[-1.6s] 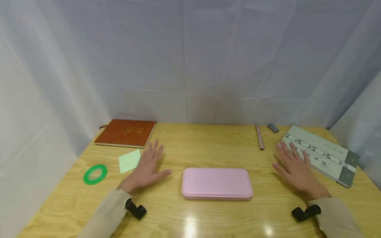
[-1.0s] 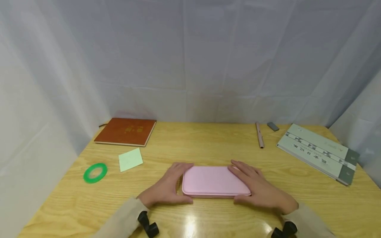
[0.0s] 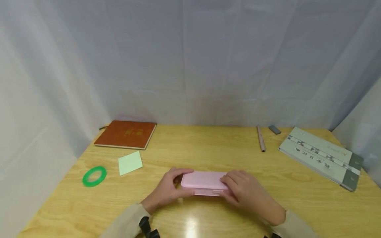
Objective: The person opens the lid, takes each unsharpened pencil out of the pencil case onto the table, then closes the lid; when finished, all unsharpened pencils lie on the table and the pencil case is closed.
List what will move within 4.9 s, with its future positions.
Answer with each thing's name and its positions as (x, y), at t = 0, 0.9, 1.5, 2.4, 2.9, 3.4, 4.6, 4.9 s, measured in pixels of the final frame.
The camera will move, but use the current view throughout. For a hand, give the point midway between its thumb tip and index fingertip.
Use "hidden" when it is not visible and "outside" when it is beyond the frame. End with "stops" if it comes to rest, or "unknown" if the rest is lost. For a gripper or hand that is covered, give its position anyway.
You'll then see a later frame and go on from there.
pink pencil case: (211, 183) (219, 186) (219, 181) stops
dark blue pencil: hidden (219, 177) (219, 177) (218, 179) (243, 174) (286, 187) (284, 184) (284, 184)
red pencil: hidden (218, 183) (218, 183) (218, 183) (218, 183) (218, 183) (219, 182) (234, 176)
right hand: (213, 184) (219, 161) (219, 144) (221, 179) (248, 174) (288, 186) (220, 181) (240, 176)

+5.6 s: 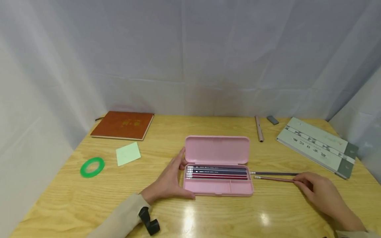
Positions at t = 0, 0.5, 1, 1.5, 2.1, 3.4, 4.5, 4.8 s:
dark blue pencil: hidden (217, 169) (217, 169) (217, 170) (218, 173) (279, 178) stops
right hand: (284, 179) (256, 170) (225, 168) (221, 170) (224, 171) (271, 176) (216, 170) (216, 169)

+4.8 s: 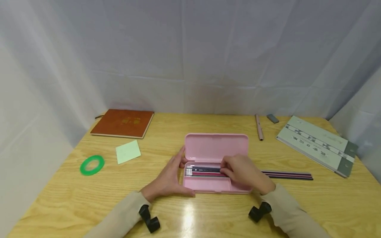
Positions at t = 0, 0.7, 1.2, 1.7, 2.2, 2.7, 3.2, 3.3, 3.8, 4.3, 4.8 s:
dark blue pencil: (217, 170) (279, 177) (282, 181) (281, 177) stops
dark blue pencil: (216, 167) (216, 167) (216, 167) (216, 167) (216, 167) (218, 167) (263, 169) (275, 173) (282, 182) stops
right hand: (216, 168) (276, 176) (280, 180) (260, 169) (226, 166) (218, 166) (263, 171) (273, 174) (281, 181) (255, 170) (225, 168)

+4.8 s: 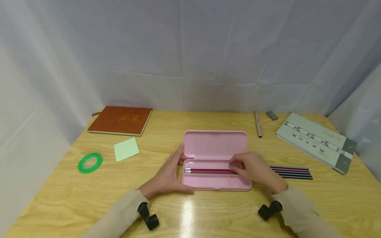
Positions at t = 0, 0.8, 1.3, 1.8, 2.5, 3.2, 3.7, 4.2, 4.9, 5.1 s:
red pencil: (216, 171) (229, 162) (281, 179) (281, 179) (285, 176) stops
red pencil: (216, 173) (216, 173) (216, 173) (216, 173) (216, 173) (213, 169) (251, 166) (286, 185) (282, 179) (280, 179)
right hand: (224, 166) (229, 161) (277, 178) (273, 177) (228, 166) (212, 166) (250, 167) (284, 184) (251, 173) (240, 168)

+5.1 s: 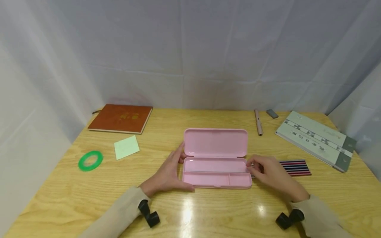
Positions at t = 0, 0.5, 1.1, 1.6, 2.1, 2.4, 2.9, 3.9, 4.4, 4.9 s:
pink pencil case: (217, 161) (217, 161) (217, 161) (217, 161) (217, 161) (217, 161) (217, 161) (217, 162) (218, 166) (217, 172)
teal pencil: hidden (212, 173) (213, 172) (213, 170) (271, 181) (285, 188) (282, 179) (289, 177) stops
right hand: (240, 166) (214, 171) (212, 171) (213, 169) (266, 179) (278, 185) (263, 176) (238, 135) (241, 142) (234, 171)

